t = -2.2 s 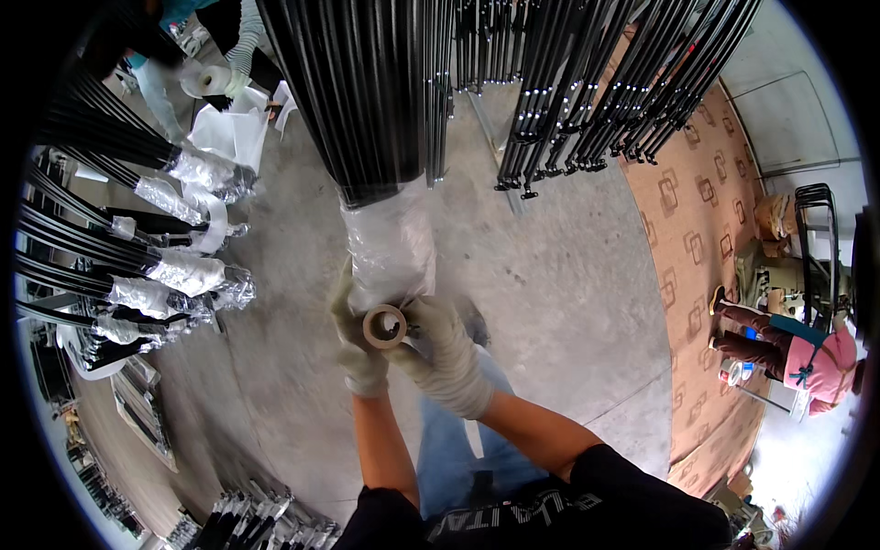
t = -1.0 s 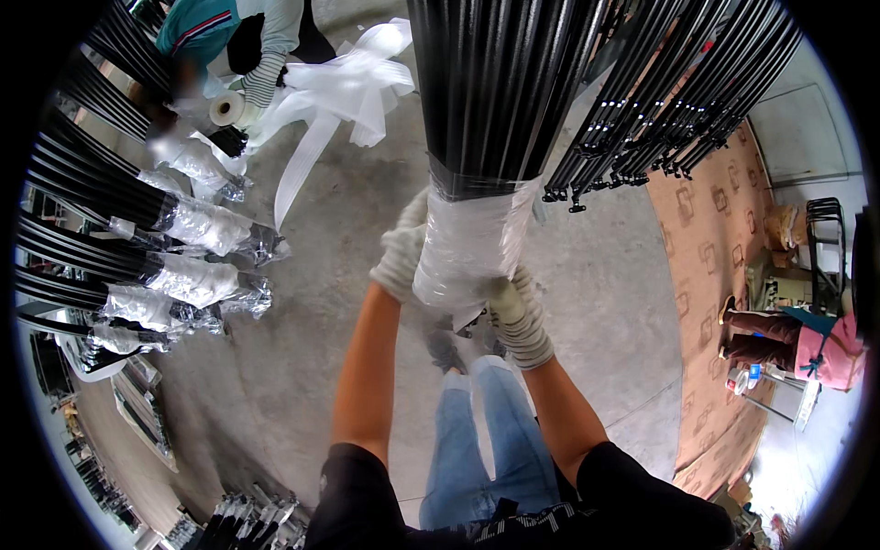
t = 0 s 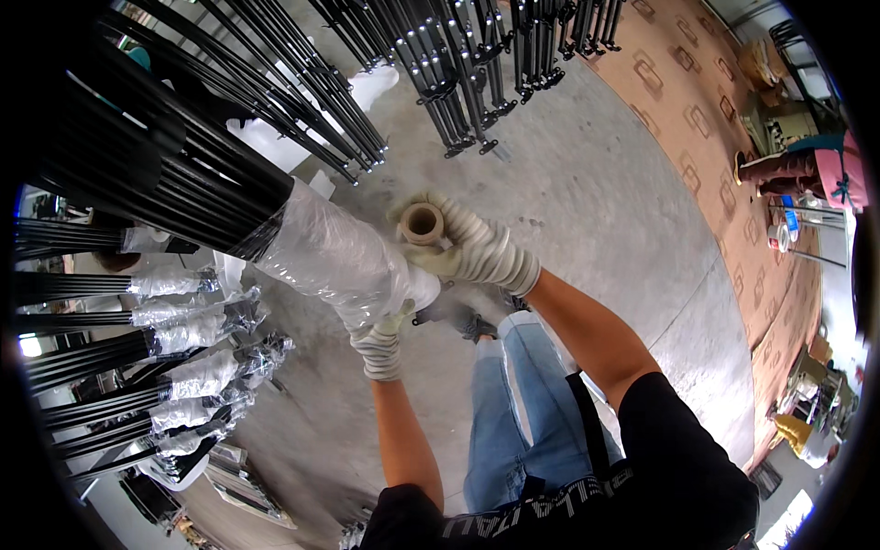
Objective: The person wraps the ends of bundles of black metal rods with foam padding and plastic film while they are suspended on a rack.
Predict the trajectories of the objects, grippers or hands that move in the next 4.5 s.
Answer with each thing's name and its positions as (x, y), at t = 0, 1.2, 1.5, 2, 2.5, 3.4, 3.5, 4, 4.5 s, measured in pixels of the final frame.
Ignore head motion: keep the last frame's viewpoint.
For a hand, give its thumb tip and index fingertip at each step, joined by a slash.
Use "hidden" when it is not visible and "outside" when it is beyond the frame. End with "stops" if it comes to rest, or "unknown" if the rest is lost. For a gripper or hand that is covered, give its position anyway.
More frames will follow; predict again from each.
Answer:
roll of clear plastic film on a cardboard core: (422, 225) (368, 350) (360, 332) (413, 292) (480, 242) (435, 386) (410, 389) hidden hidden
left hand: (405, 301)/(362, 282) (394, 350)/(379, 326) (366, 335)/(367, 314) (408, 261)/(390, 239) (414, 303)/(400, 284) (449, 372)/(425, 349) (433, 373)/(414, 353) (397, 342)/(397, 330) (443, 291)/(432, 276)
right hand: (405, 260)/(396, 218) (403, 363)/(385, 326) (417, 238)/(403, 233) (394, 245)/(391, 226) (455, 265)/(453, 238) (459, 394)/(442, 362) (462, 384)/(447, 347) (404, 371)/(395, 312) (468, 281)/(471, 253)

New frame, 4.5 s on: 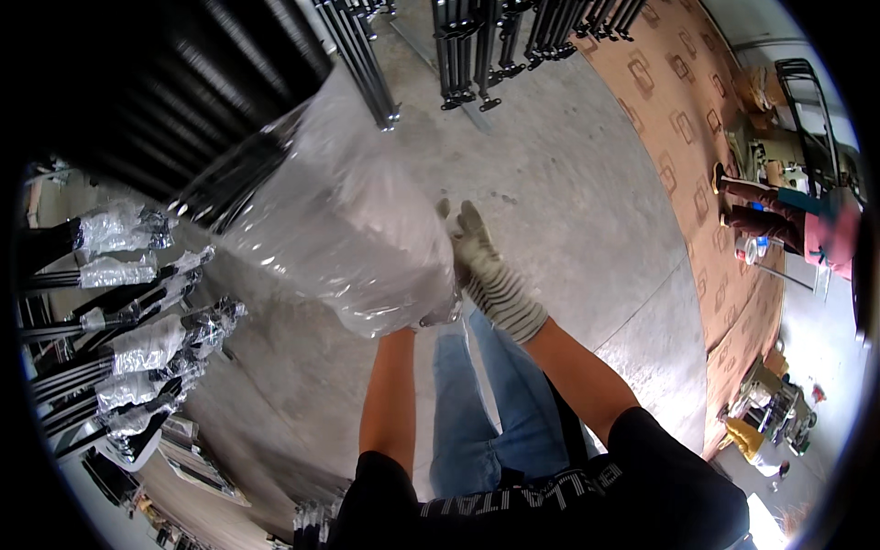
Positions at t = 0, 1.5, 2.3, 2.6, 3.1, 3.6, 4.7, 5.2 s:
roll of clear plastic film on a cardboard core: hidden hidden (392, 234) (387, 234) (460, 249) (457, 307) (414, 331) (373, 351)
left hand: (418, 258)/(406, 240) (367, 305)/(356, 284) (341, 264)/(334, 244) (391, 318)/(365, 290) (419, 294)/(386, 250) (411, 300)/(406, 275) (414, 357)/(382, 318) (383, 347)/(353, 331)
right hand: (451, 247)/(455, 217) (408, 280)/(391, 280) (403, 251)/(383, 224) (388, 235)/(366, 234) (462, 275)/(449, 243) (448, 321)/(457, 286) (402, 351)/(404, 312) (386, 234)/(370, 245)

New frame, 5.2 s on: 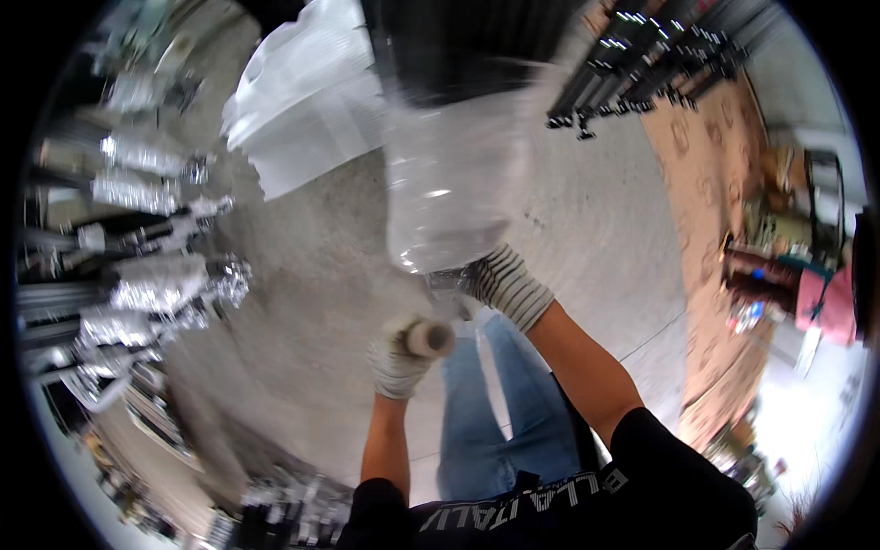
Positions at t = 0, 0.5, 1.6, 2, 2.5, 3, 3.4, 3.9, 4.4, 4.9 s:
roll of clear plastic film on a cardboard core: (429, 338) (493, 219) (548, 336) (535, 328) (401, 296) (462, 206) (520, 279) (748, 370) (629, 354) (620, 396)
left hand: (439, 336)/(413, 314) (489, 238)/(491, 226) (526, 324)/(502, 264) (541, 370)/(504, 324) (433, 307)/(395, 290) (456, 240)/(425, 207) (495, 261)/(473, 233) (488, 280)/(481, 253) (456, 236)/(450, 209) (403, 349)/(401, 330)
right hand: (472, 225)/(447, 232) (516, 226)/(508, 208) (566, 308)/(553, 288) (530, 339)/(534, 298) (449, 225)/(433, 223) (474, 213)/(461, 204) (516, 225)/(499, 209) (748, 340)/(734, 326) (649, 345)/(606, 321) (615, 396)/(597, 359)

